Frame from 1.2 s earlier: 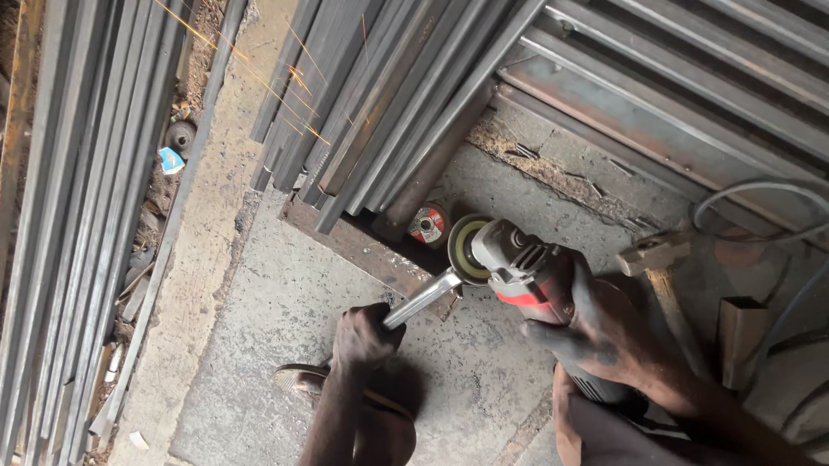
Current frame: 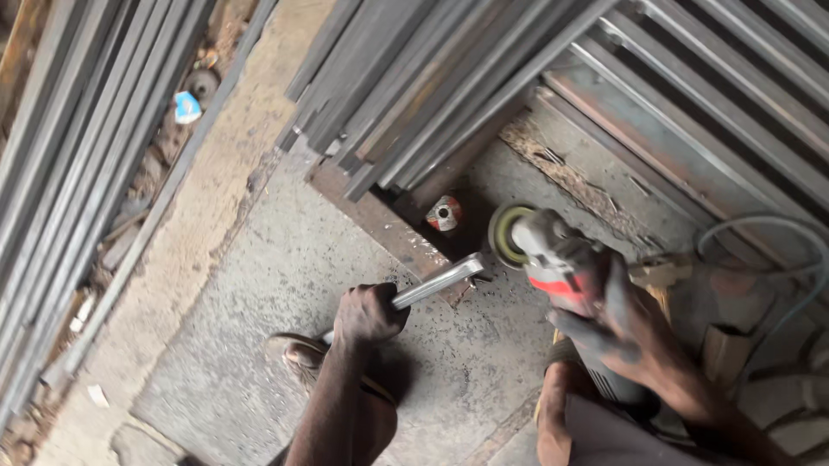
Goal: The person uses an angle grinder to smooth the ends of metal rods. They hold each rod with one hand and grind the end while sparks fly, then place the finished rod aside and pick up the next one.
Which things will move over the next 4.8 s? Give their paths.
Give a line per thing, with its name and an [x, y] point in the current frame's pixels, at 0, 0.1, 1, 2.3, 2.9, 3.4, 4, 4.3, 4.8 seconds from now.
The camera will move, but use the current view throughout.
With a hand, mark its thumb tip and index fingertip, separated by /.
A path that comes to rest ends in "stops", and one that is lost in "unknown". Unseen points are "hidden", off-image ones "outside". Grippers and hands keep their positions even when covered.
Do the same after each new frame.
red and grey angle grinder: [565, 274] [582, 294] [577, 351] [566, 330] [574, 326] [556, 325] [556, 328] [569, 331] [595, 330]
left hand: [400, 302]/[397, 309] [398, 304]/[399, 310] [405, 307]/[398, 313] [398, 306]/[402, 302] [395, 289]/[395, 294] [402, 300]/[402, 300] [401, 297]/[404, 293] [400, 299]/[399, 299] [398, 291]/[384, 294]
right hand: [555, 324]/[592, 254] [573, 340]/[608, 269] [575, 398]/[599, 306] [555, 373]/[589, 296] [570, 373]/[604, 302] [554, 369]/[590, 296] [554, 375]/[587, 300] [564, 383]/[597, 304] [586, 378]/[631, 300]

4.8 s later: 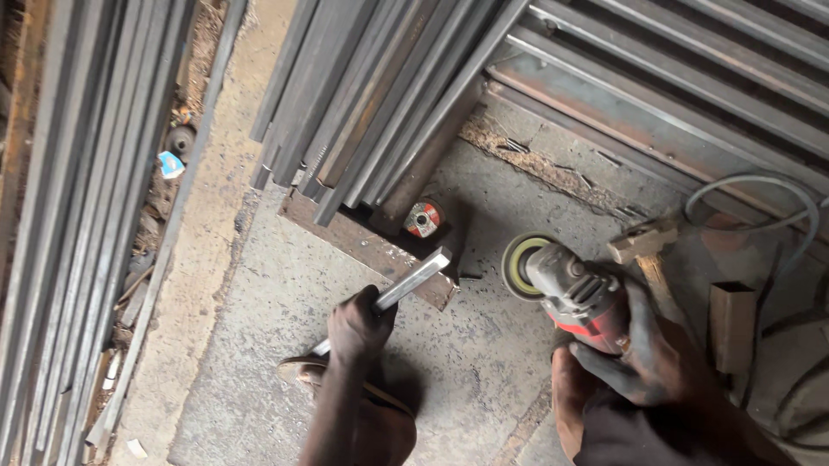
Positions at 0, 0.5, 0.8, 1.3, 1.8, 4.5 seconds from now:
red and grey angle grinder: [582, 304] [617, 271] [622, 270] [592, 259] [597, 269] hidden
short square steel tube: [382, 302] [349, 292] [342, 291] [344, 296] [369, 275] outside
left hand: [391, 297]/[378, 302] [336, 308]/[325, 307] [328, 308]/[318, 313] [327, 305]/[321, 317] [357, 295]/[351, 312] outside
right hand: [581, 354]/[612, 268] [602, 319]/[656, 245] [603, 323]/[647, 252] [578, 311]/[628, 238] [594, 323]/[584, 309] unknown

